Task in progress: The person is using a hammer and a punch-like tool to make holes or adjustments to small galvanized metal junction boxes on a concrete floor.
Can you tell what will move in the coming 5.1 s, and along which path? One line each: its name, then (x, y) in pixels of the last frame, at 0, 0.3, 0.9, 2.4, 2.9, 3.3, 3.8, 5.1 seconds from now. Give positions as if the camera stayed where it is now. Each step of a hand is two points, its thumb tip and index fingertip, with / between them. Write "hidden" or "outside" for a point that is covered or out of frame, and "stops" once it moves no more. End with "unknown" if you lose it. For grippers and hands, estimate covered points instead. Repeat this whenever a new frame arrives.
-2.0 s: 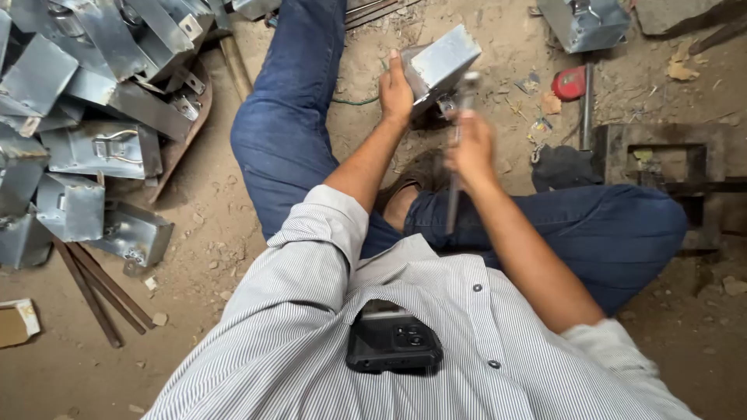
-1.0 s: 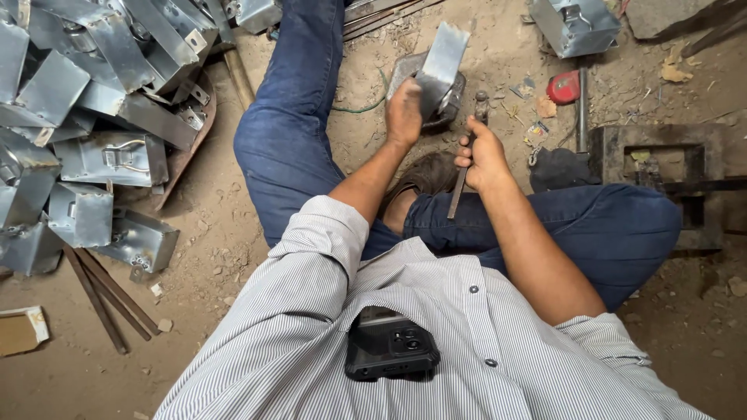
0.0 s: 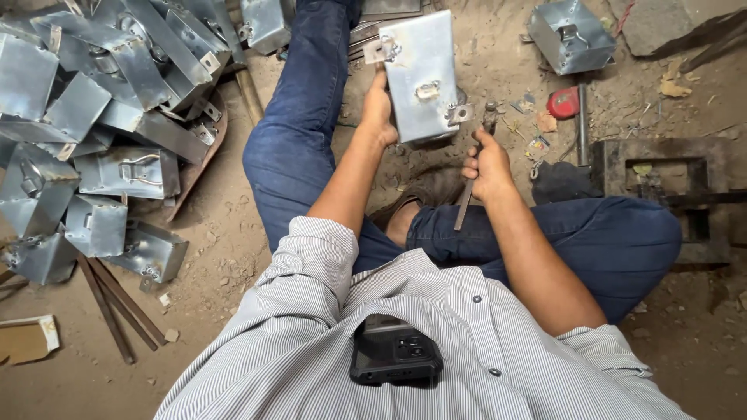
galvanized metal box with tabs and ring handle: (421, 77) (416, 85) (387, 116) (354, 125) (346, 113) (353, 100) (367, 99) (365, 101)
metal-handled ball-peen hammer: (476, 163) (476, 160) (474, 156) (425, 172) (420, 151) (429, 138) (434, 134) (441, 110)
left hand: (385, 67)/(413, 73) (380, 63)/(415, 70) (375, 98)/(371, 112) (346, 111)/(340, 143) (342, 102)/(328, 129) (346, 93)/(332, 108) (359, 97)/(346, 119) (352, 96)/(341, 120)
right hand: (479, 129)/(473, 133) (492, 123)/(473, 130) (483, 120)/(468, 120) (435, 157)/(412, 147) (420, 129)/(403, 112) (427, 134)/(425, 160) (432, 128)/(426, 155) (444, 110)/(438, 136)

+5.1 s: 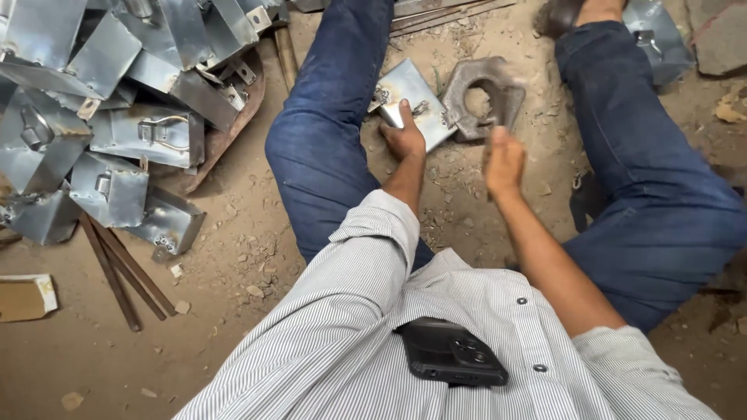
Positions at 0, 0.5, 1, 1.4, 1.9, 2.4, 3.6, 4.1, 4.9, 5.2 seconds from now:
galvanized metal box with tabs and ring handle: (414, 106) (413, 102) (415, 99) (416, 100) (417, 101) (417, 106) (475, 74) (422, 80) (408, 112) (410, 112)
metal-handled ball-peen hammer: (497, 128) (515, 121) (507, 139) (503, 140) (488, 153) (493, 148) (574, 108) (567, 114) (478, 151) (500, 131)
left hand: (405, 100)/(385, 121) (404, 98)/(387, 118) (404, 94)/(386, 112) (406, 95)/(387, 113) (405, 95)/(387, 118) (405, 98)/(390, 118) (445, 80)/(481, 85) (412, 89)/(404, 84) (399, 109)/(387, 120) (404, 107)/(388, 122)
right hand: (502, 129)/(489, 153) (518, 122)/(500, 142) (507, 141)/(495, 166) (502, 143)/(491, 162) (487, 146)/(480, 171) (491, 140)/(487, 165) (578, 101)/(556, 130) (570, 104)/(552, 132) (478, 149)/(477, 172) (498, 132)/(488, 151)

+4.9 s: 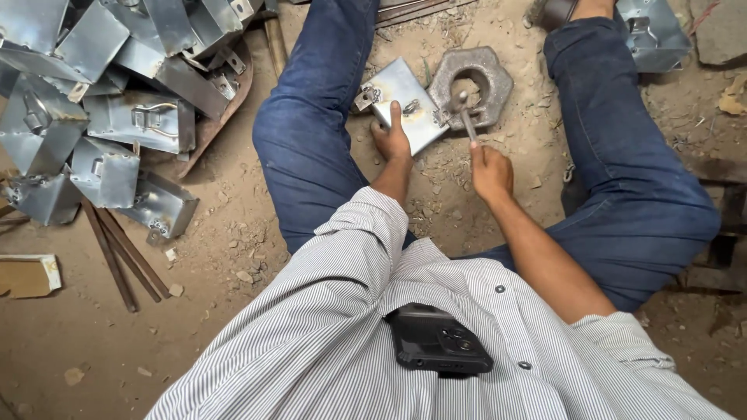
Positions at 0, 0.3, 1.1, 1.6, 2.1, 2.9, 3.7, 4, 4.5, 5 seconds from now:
galvanized metal box with tabs and ring handle: (405, 106) (407, 106) (413, 105) (414, 105) (414, 113) (464, 76) (474, 68) (456, 79) (458, 79) (459, 91)
metal-handled ball-peen hammer: (475, 146) (495, 126) (492, 137) (507, 130) (511, 122) (585, 96) (579, 98) (586, 98) (577, 99) (575, 103)
left hand: (395, 103)/(385, 114) (400, 101)/(385, 116) (404, 101)/(386, 116) (404, 100)/(381, 119) (411, 104)/(391, 124) (429, 83)/(471, 88) (439, 74)/(473, 75) (469, 91)/(432, 72) (460, 117)/(433, 84) (465, 103)/(452, 95)
right hand: (475, 144)/(473, 167) (493, 127)/(484, 146) (492, 136)/(493, 154) (507, 127)/(505, 145) (510, 118)/(507, 142) (588, 89)/(562, 116) (586, 94)/(555, 118) (609, 96)/(565, 114) (597, 94)/(557, 115) (591, 96)/(553, 119)

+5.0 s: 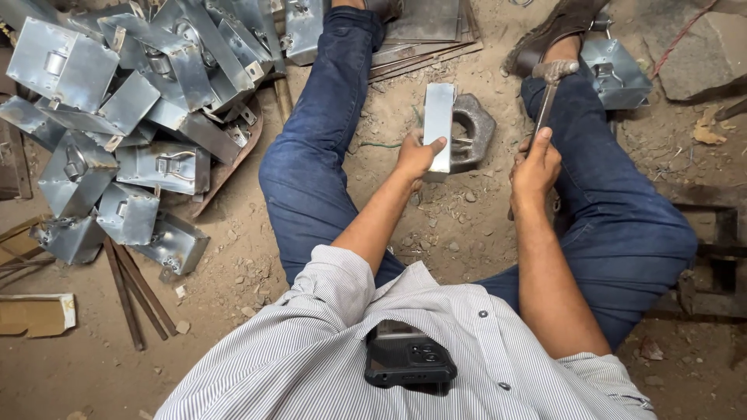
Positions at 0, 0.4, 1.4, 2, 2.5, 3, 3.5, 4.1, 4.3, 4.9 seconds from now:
galvanized metal box with tabs and ring handle: (438, 128) (442, 132) (443, 178) (451, 172) (454, 181) (436, 185) (434, 185) (444, 183) stops
metal-handled ball-peen hammer: (538, 134) (538, 135) (547, 128) (521, 139) (519, 150) (498, 156) (474, 170) (482, 171) (490, 166) (484, 177)
left hand: (443, 139)/(433, 132) (446, 142)/(440, 136) (424, 176)/(430, 167) (418, 137)/(438, 143) (398, 150)/(437, 163) (410, 161)/(401, 178) (411, 162)/(402, 178) (419, 163)/(409, 182) (414, 165)/(413, 180) (411, 163)/(411, 181)
right hand: (551, 128)/(521, 150) (550, 127)/(522, 149) (560, 121)/(529, 142) (493, 140)/(506, 147) (484, 146)/(495, 151) (489, 151)/(490, 173) (472, 169)/(476, 185) (479, 172)/(479, 188) (488, 167)/(487, 180) (479, 177)/(481, 185)

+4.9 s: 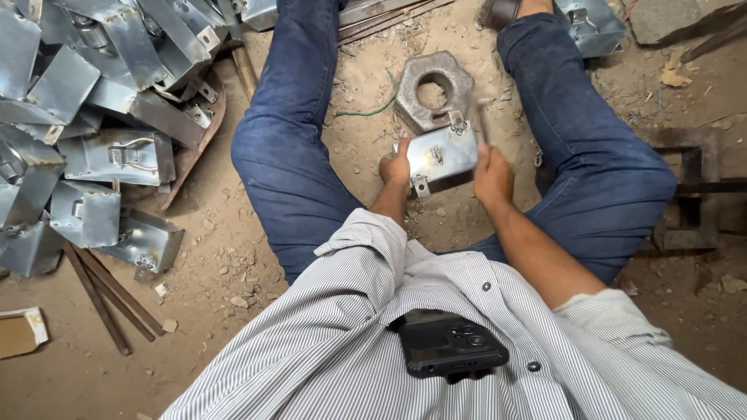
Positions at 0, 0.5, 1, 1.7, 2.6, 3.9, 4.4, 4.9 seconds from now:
galvanized metal box with tabs and ring handle: (439, 155) (441, 157) (440, 157) (447, 156) (441, 101) (444, 100) (436, 129) (439, 129)
metal-handled ball-peen hammer: (486, 145) (484, 145) (477, 149) (515, 123) (540, 102) (517, 112) (498, 117) (480, 123)
left hand: (407, 135)/(406, 156) (408, 134)/(405, 152) (406, 136)/(401, 155) (440, 133)/(412, 141) (445, 139)/(423, 123) (443, 137)/(424, 112) (395, 116)/(408, 124) (410, 116)/(403, 124)
right hand: (482, 145)/(482, 153) (486, 151)/(485, 155) (477, 148)/(481, 160) (512, 119)/(503, 142) (541, 103)/(518, 123) (516, 105)/(501, 123) (498, 118)/(492, 142) (481, 125)/(480, 140)

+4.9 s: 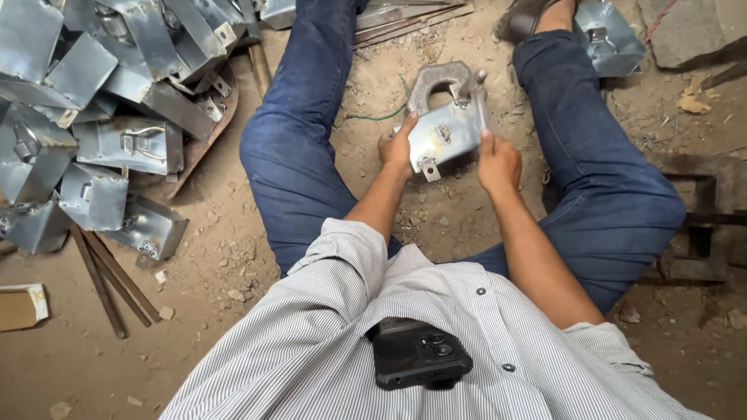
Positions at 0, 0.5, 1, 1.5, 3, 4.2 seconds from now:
galvanized metal box with tabs and ring handle: (444, 132) (449, 127) (421, 98) (431, 101) (461, 109) (454, 105)
metal-handled ball-peen hammer: (484, 128) (504, 120) (496, 127) (467, 162) (470, 168) (470, 168)
left hand: (415, 116)/(408, 124) (416, 111)/(407, 125) (398, 78)/(377, 81) (423, 102)/(397, 75) (419, 77)/(431, 85) (425, 82)/(420, 87)
right hand: (485, 131)/(485, 146) (502, 124)/(500, 137) (495, 130)/(492, 139) (460, 144)/(472, 124) (504, 110)/(524, 83) (490, 113)/(497, 99)

